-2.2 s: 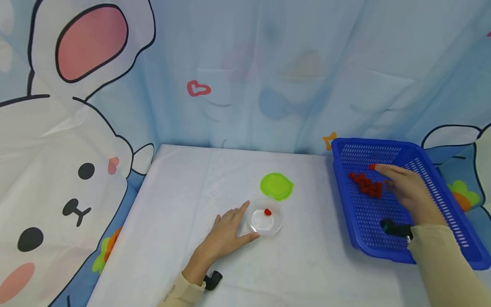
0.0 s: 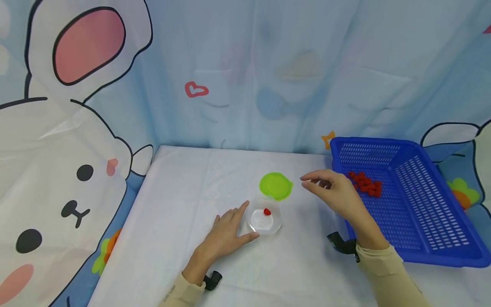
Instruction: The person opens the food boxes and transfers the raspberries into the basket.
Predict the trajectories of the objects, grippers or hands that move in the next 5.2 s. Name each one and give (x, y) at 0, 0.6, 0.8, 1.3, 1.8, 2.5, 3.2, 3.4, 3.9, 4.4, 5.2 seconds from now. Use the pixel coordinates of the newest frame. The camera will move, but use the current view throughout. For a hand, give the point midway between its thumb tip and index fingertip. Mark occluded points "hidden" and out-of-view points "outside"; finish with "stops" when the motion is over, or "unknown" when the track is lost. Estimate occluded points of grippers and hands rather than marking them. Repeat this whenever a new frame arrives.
red raspberry: (267, 212) (267, 212) (267, 212) (266, 211) (265, 214) (261, 209) (273, 197) (282, 192) (341, 161) (381, 161) (365, 191)
right hand: (314, 181) (283, 205) (281, 208) (280, 212) (278, 214) (275, 210) (287, 198) (296, 192) (353, 164) (393, 162) (375, 189)

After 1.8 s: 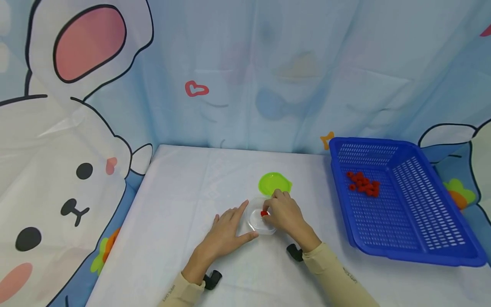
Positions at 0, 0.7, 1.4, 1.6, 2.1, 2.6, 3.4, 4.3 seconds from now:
red raspberry: (264, 213) (260, 208) (273, 197) (282, 191) (341, 161) (379, 161) (363, 190) (359, 202)
right hand: (277, 214) (274, 209) (286, 198) (295, 192) (352, 164) (390, 162) (373, 189) unknown

